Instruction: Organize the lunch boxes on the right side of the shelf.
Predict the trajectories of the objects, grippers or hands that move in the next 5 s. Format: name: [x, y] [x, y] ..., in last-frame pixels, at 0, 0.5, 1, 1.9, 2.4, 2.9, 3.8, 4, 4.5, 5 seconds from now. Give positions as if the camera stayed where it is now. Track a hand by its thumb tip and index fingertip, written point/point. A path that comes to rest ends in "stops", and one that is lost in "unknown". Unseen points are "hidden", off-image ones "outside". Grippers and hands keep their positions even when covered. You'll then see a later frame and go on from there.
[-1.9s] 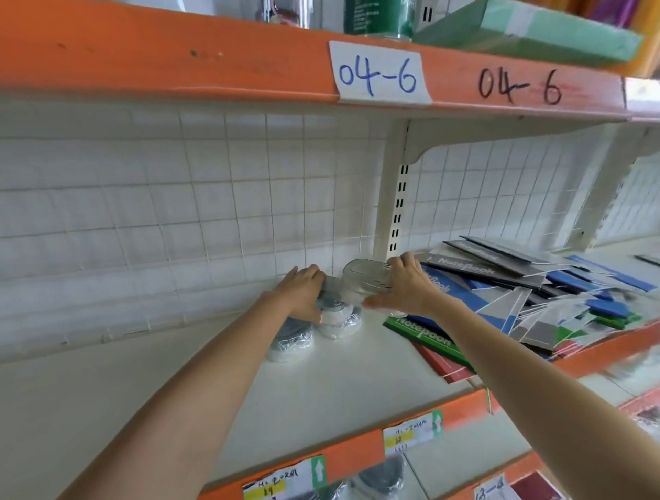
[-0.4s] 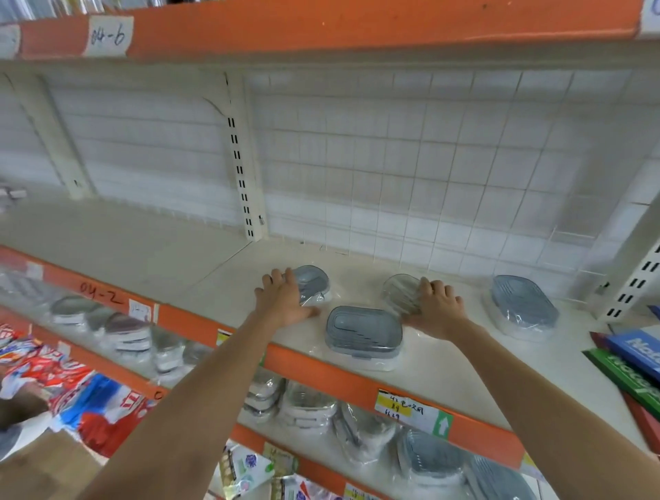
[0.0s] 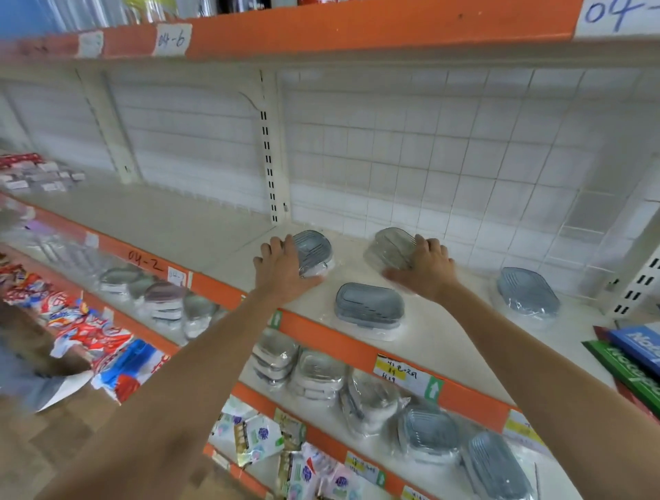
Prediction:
blue-lidded lunch box: [310, 253] [223, 325] [193, 445] [418, 481] [457, 389] [455, 394] [445, 396] stops
green-lidded lunch box: [393, 250] [303, 301] [258, 432] outside [512, 418] [504, 423] [516, 431] stops
blue-lidded lunch box: [368, 308] [368, 308] [368, 308] [368, 308] [368, 308] [368, 308] [368, 308] [368, 308] [388, 300] [385, 285]
blue-lidded lunch box: [527, 295] [527, 295] [527, 295] [527, 295] [527, 295] [527, 295] [527, 295] [527, 295] [523, 292] [514, 288]
left hand: [324, 277]/[288, 235] [236, 351]/[194, 302] [204, 476]/[176, 407] outside/[405, 435] [461, 406]/[444, 364] [460, 413]/[454, 378] [379, 438]/[368, 431] [388, 363]/[389, 348] [397, 323]/[382, 279] [396, 307]/[371, 265]
right hand: [381, 270]/[415, 237] [300, 320]/[321, 261] [267, 440]/[302, 372] outside/[516, 492] [497, 417]/[541, 407] [481, 419]/[510, 403] [422, 481]/[422, 457] [451, 414]/[451, 391] [502, 312]/[539, 294] [487, 292]/[539, 280]

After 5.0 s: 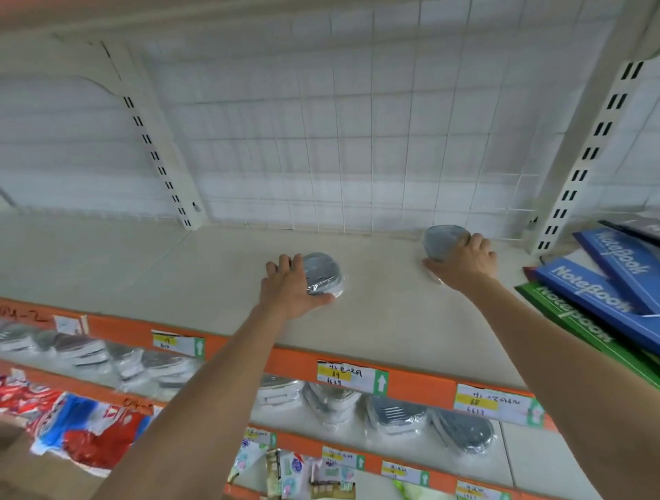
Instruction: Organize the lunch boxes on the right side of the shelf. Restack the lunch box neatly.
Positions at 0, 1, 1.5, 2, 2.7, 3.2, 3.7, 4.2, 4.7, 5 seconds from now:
blue-lidded lunch box: [317, 275] [246, 419] outside [408, 404] [405, 417] [379, 436] hidden hidden hidden hidden
blue-lidded lunch box: [448, 245] [363, 387] outside [462, 402] [467, 419] [447, 460] hidden hidden hidden hidden
left hand: [333, 296]/[300, 256] [272, 447]/[236, 367] outside/[333, 462] [422, 415]/[393, 374] [403, 425]/[401, 399] outside outside outside outside outside
right hand: [422, 258]/[468, 233] [361, 447]/[386, 349] outside/[483, 479] [453, 417]/[481, 382] [444, 433]/[459, 404] outside/[335, 489] [60, 493]/[71, 463] outside/[0, 390] outside outside

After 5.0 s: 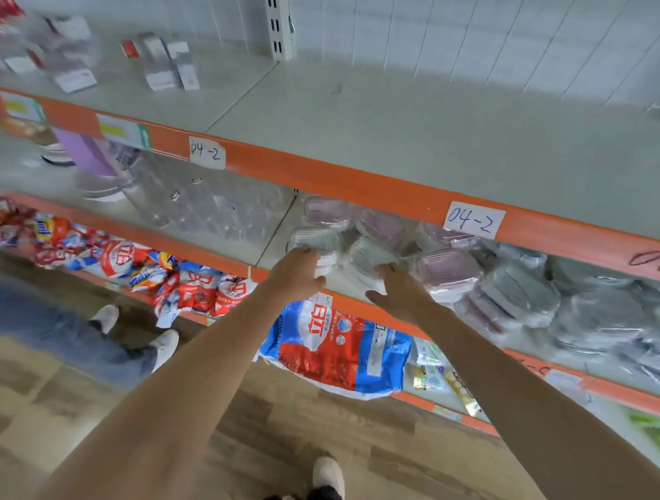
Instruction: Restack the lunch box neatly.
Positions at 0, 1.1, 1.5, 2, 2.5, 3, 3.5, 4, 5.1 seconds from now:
green-lidded lunch box: [315, 243] [312, 245] [299, 243] [293, 239] stops
pink-lidded lunch box: [328, 212] [328, 212] [328, 212] [328, 212] [332, 206] [324, 186] [329, 203] [317, 217] [317, 217]
pink-lidded lunch box: [382, 226] [382, 226] [382, 226] [382, 226] [377, 216] [376, 216] [376, 216] [374, 206] [315, 193]
left hand: [324, 274]/[315, 256] [335, 257]/[326, 221] [319, 257]/[314, 225] [330, 226]/[327, 189] [321, 220]/[333, 186] [318, 207]/[323, 164] [319, 214]/[332, 180] [320, 208]/[314, 195] [294, 258]/[299, 209]
right hand: [366, 289]/[374, 266] [344, 255]/[359, 221] [342, 255]/[360, 221] [356, 226]/[376, 207] [379, 225]/[384, 208] [377, 225]/[385, 208] [374, 222]/[384, 208] [363, 210]/[387, 190] [332, 206]/[348, 186]

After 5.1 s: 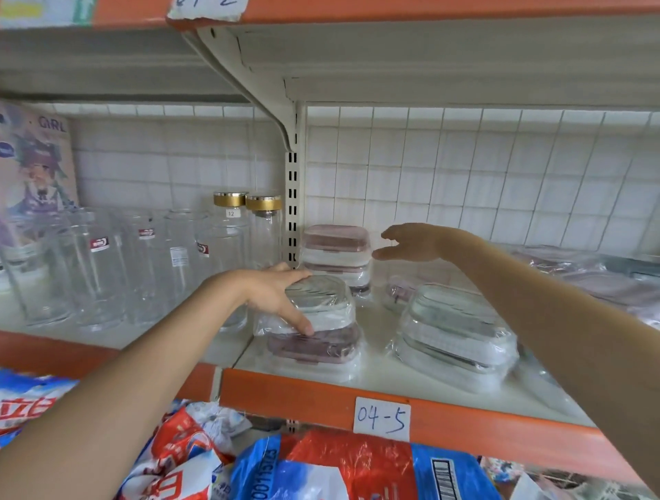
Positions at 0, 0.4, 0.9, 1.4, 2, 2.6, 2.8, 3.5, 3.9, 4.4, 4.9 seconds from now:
green-lidded lunch box: [311, 302] [312, 306] [309, 304] [310, 305] [438, 268] [452, 292] [450, 292] [377, 288] [375, 285] [334, 276] [331, 279]
pink-lidded lunch box: [312, 350] [312, 350] [312, 350] [312, 350] [312, 350] [310, 327] [307, 281] [334, 208] [345, 220] stops
pink-lidded lunch box: [402, 293] [402, 293] [402, 293] [402, 293] [402, 293] [402, 293] [402, 293] [402, 293] [402, 293] [402, 293] [417, 301]
green-lidded lunch box: [458, 324] [458, 324] [458, 324] [458, 324] [458, 324] [458, 324] [452, 332] [378, 330] [380, 327] [334, 313] [328, 312]
green-lidded lunch box: [452, 366] [452, 366] [452, 366] [452, 366] [452, 366] [452, 366] [449, 367] [375, 360] [377, 359] [331, 340] [322, 340]
left hand: [315, 335]/[312, 270] [319, 336]/[313, 270] [316, 333]/[311, 268] [317, 333]/[309, 268] [435, 304]/[421, 214] [303, 350]/[312, 296] [302, 302]/[302, 268] [332, 224]/[319, 185] [336, 229]/[337, 198] [349, 257]/[340, 248] [355, 301]/[351, 254]
right hand: [369, 251]/[381, 234] [435, 350]/[447, 297] [435, 353]/[438, 280] [431, 350]/[448, 291] [440, 289]/[446, 234] [460, 330]/[470, 272] [461, 337]/[465, 266] [394, 331]/[391, 263] [393, 325]/[392, 264] [342, 305]/[352, 239] [404, 301]/[412, 297]

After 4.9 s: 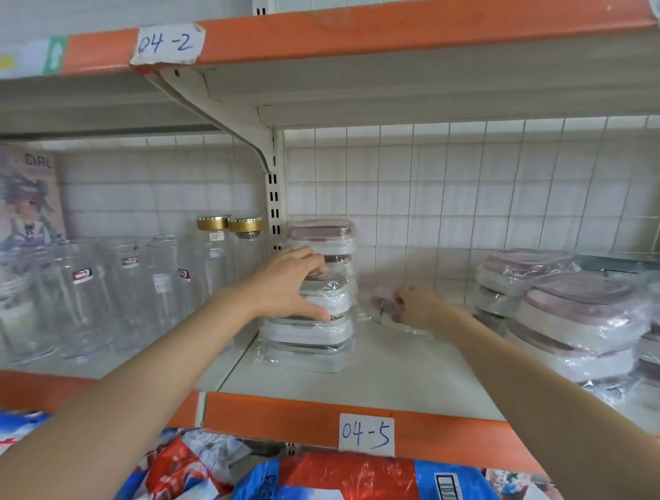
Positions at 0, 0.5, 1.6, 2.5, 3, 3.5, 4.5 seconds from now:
green-lidded lunch box: [309, 295] [291, 298] [288, 287] stops
green-lidded lunch box: [306, 328] [290, 332] stops
green-lidded lunch box: [305, 356] [291, 360] [333, 364] stops
pink-lidded lunch box: [583, 307] [583, 307] [440, 282] [401, 349] [397, 348] [403, 358] [403, 358]
pink-lidded lunch box: [524, 270] [524, 270] [538, 272] [449, 262] [398, 286] [411, 287] [411, 287]
pink-lidded lunch box: [570, 353] [570, 353] [570, 353] [570, 353] [570, 353] [594, 344] [401, 318]
left hand: [335, 315]/[330, 269] [338, 317]/[319, 266] [462, 277]/[427, 245] [390, 355]/[396, 316] [383, 350]/[391, 322] [616, 356]/[554, 328] [388, 330]/[386, 300]
right hand: [388, 312]/[396, 307] [399, 287]/[391, 266] [548, 277]/[517, 241] [425, 284]/[428, 238] [408, 282]/[407, 249] [576, 274]/[534, 261] [476, 314]/[481, 277]

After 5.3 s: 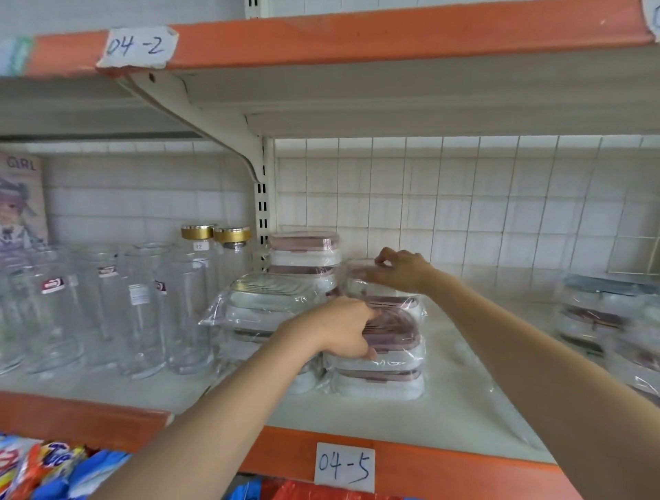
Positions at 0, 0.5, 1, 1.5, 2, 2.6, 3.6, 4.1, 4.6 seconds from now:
blue-lidded lunch box: [516, 407] [516, 407] [516, 407] [552, 409] [534, 415] [524, 393] [519, 396] [516, 398] [513, 380]
green-lidded lunch box: [509, 356] [509, 356] [507, 362] [505, 356] [486, 346] [512, 296] [277, 271] [267, 272] [267, 272]
left hand: [378, 348]/[381, 305] [377, 352]/[382, 301] [461, 376]/[452, 336] [535, 433]/[534, 378] [507, 431]/[509, 379] [487, 397]/[494, 361] [235, 303]/[237, 310] [399, 330]/[397, 330] [519, 410]/[505, 367]
right hand: [358, 273]/[376, 263] [467, 291]/[462, 291] [540, 340]/[504, 328] [538, 338]/[500, 337] [504, 360]/[472, 321] [484, 309]/[531, 269] [253, 268]/[278, 243] [442, 301]/[435, 278] outside

